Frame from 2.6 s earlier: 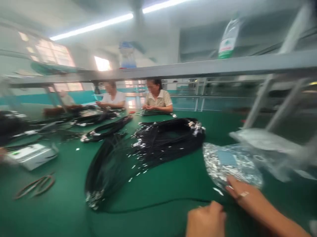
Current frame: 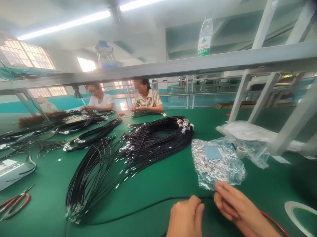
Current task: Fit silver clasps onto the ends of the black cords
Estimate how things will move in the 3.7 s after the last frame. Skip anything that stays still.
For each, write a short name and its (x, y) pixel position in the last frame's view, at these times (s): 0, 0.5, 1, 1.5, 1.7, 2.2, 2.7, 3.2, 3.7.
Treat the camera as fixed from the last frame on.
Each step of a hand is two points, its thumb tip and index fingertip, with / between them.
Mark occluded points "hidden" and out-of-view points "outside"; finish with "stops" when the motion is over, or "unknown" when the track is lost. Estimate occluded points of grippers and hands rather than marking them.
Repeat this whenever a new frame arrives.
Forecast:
small silver clasp: hidden (216, 193) (221, 193) (226, 193) (225, 191) (218, 188) (218, 186) (217, 188) (214, 189)
left hand: (198, 206)/(202, 215) (204, 207)/(208, 224) (203, 198)/(207, 201) (204, 199)/(208, 210) (202, 200)/(208, 210) (203, 203)/(209, 212) (204, 206)/(211, 218) (201, 202)/(208, 213) (200, 204)/(209, 214)
right hand: (216, 182)/(216, 195) (209, 194)/(210, 203) (229, 191)/(225, 183) (224, 190)/(217, 182) (220, 181)/(215, 177) (223, 176)/(217, 173) (219, 180)/(213, 176) (219, 182)/(214, 181) (215, 185)/(212, 184)

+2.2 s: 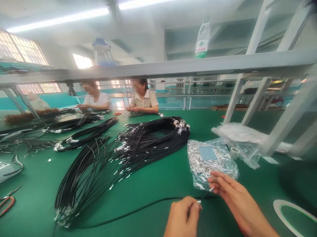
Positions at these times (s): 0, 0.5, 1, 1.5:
right hand: (217, 176)/(211, 173) (213, 180)/(208, 177) (213, 182)/(208, 181) (209, 185)/(206, 185)

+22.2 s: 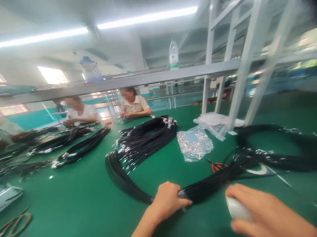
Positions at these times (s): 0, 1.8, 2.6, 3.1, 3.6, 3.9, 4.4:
bundle of black cords with clasps: (168, 200) (168, 196) (165, 198) (166, 189) (165, 188) (165, 186) (164, 195)
small roll of clear tape: (239, 209) (220, 143) stops
left hand: (191, 203)/(180, 200) (195, 205)/(181, 199) (189, 213)/(180, 201) (187, 204)/(178, 191) (185, 200)/(178, 189) (185, 198)/(179, 187) (179, 175)/(173, 181)

